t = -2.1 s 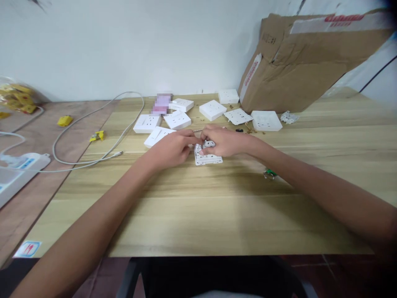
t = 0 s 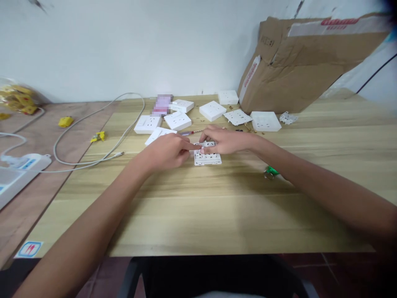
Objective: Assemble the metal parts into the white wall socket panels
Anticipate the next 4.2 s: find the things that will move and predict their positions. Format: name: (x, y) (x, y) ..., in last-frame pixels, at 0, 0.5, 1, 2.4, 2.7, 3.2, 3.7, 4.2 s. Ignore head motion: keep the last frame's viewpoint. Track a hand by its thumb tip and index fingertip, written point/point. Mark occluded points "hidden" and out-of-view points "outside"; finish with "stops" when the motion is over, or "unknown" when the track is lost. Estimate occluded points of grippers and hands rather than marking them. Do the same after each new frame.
left hand: (185, 151)/(202, 152) (202, 149)/(198, 152) (198, 144)/(198, 146) (186, 153)/(200, 149) (187, 154)/(197, 149) (188, 154)/(198, 149) (189, 156)/(197, 157) (188, 153)/(198, 148)

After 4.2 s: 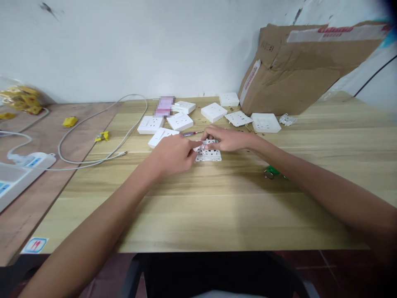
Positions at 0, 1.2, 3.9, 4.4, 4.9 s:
white socket faceplate with switch: (265, 123) (265, 123) (265, 123) (273, 119) (279, 117)
left hand: (190, 153)/(200, 148) (190, 152)/(199, 148) (201, 153)/(200, 149) (196, 152)/(196, 145) (197, 150)/(197, 147)

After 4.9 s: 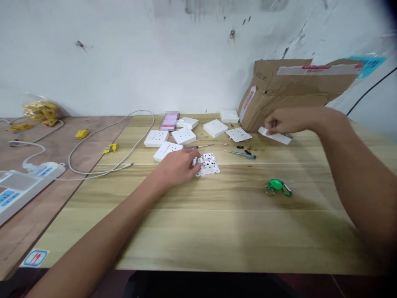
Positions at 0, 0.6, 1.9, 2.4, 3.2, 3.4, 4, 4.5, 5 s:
white socket faceplate with switch: (275, 135) (207, 142) (206, 157) (207, 159) (207, 162) (207, 162) (206, 152) (206, 140) (206, 138)
left hand: (200, 164)/(199, 161) (205, 160)/(205, 130) (205, 171)/(205, 148) (207, 173)/(208, 150) (207, 178)/(208, 154) (207, 178)/(207, 154) (209, 168)/(206, 138) (202, 146)/(199, 143) (199, 143)/(197, 139)
right hand: (250, 116)/(265, 124) (215, 131)/(215, 136) (219, 167)/(202, 146) (222, 171)/(203, 149) (221, 175)/(205, 156) (221, 175)/(204, 156) (212, 167)/(202, 143) (203, 148)/(208, 142) (205, 146)/(207, 135)

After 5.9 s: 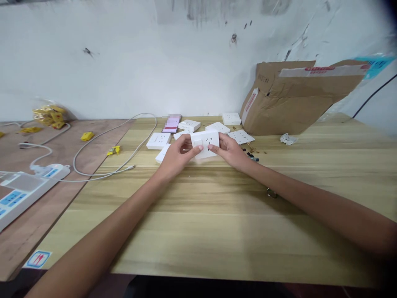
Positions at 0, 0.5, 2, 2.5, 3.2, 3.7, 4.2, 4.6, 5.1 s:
white socket faceplate with switch: (205, 144) (205, 148) (208, 154) stops
left hand: (204, 145)/(199, 144) (208, 156)/(203, 144) (207, 149)/(204, 156) (207, 148)/(204, 158) (203, 144)/(202, 155) (203, 145)/(200, 155) (204, 146)/(202, 155) stops
right hand: (206, 147)/(205, 138) (205, 150)/(203, 141) (201, 162)/(206, 146) (201, 165)/(207, 152) (201, 163)/(206, 146) stops

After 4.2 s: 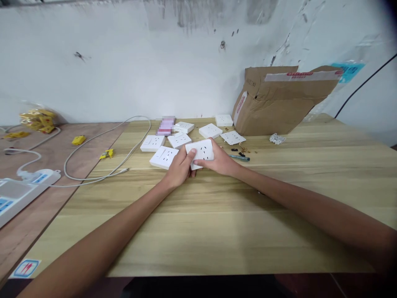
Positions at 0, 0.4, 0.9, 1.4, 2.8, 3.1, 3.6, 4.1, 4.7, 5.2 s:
white socket faceplate with switch: (200, 153) (200, 154) (200, 154) (200, 153) (200, 156) (209, 168) (211, 171) stops
green retractable keychain: (267, 178) (267, 178) (267, 178) (267, 178) (267, 178) (267, 178) (244, 159) (226, 161) (245, 148) (244, 156)
left hand: (196, 147)/(195, 156) (197, 147)/(196, 156) (198, 147)/(197, 156) (197, 147)/(196, 156) (199, 154)/(193, 155) (201, 160)/(198, 159) (199, 158)/(199, 157) (213, 163)/(215, 163) (167, 135)/(174, 132) (188, 159)/(189, 161)
right hand: (194, 162)/(201, 146) (194, 164)/(201, 149) (194, 164)/(200, 149) (194, 164)/(202, 148) (241, 138)/(240, 132) (260, 168)/(259, 167) (239, 164)/(239, 161) (215, 164)/(216, 165) (235, 149)/(235, 152) (229, 154)/(234, 161)

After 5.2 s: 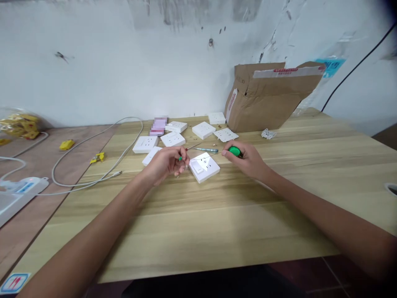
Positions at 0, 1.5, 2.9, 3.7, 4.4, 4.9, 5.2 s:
green retractable keychain: (235, 151) (222, 166) (225, 161) (222, 155) (206, 168) (213, 169) (210, 169)
left hand: (181, 158)/(182, 160) (195, 175)/(188, 179) (193, 163)/(195, 167) (192, 159)/(190, 163) (206, 169)/(206, 164) (215, 179)/(213, 164) (214, 173)/(211, 169)
right hand: (222, 151)/(226, 157) (211, 167)/(221, 171) (213, 161)/(222, 167) (215, 159)/(216, 158) (214, 169)/(209, 168) (218, 164)/(217, 171) (218, 163)/(214, 165)

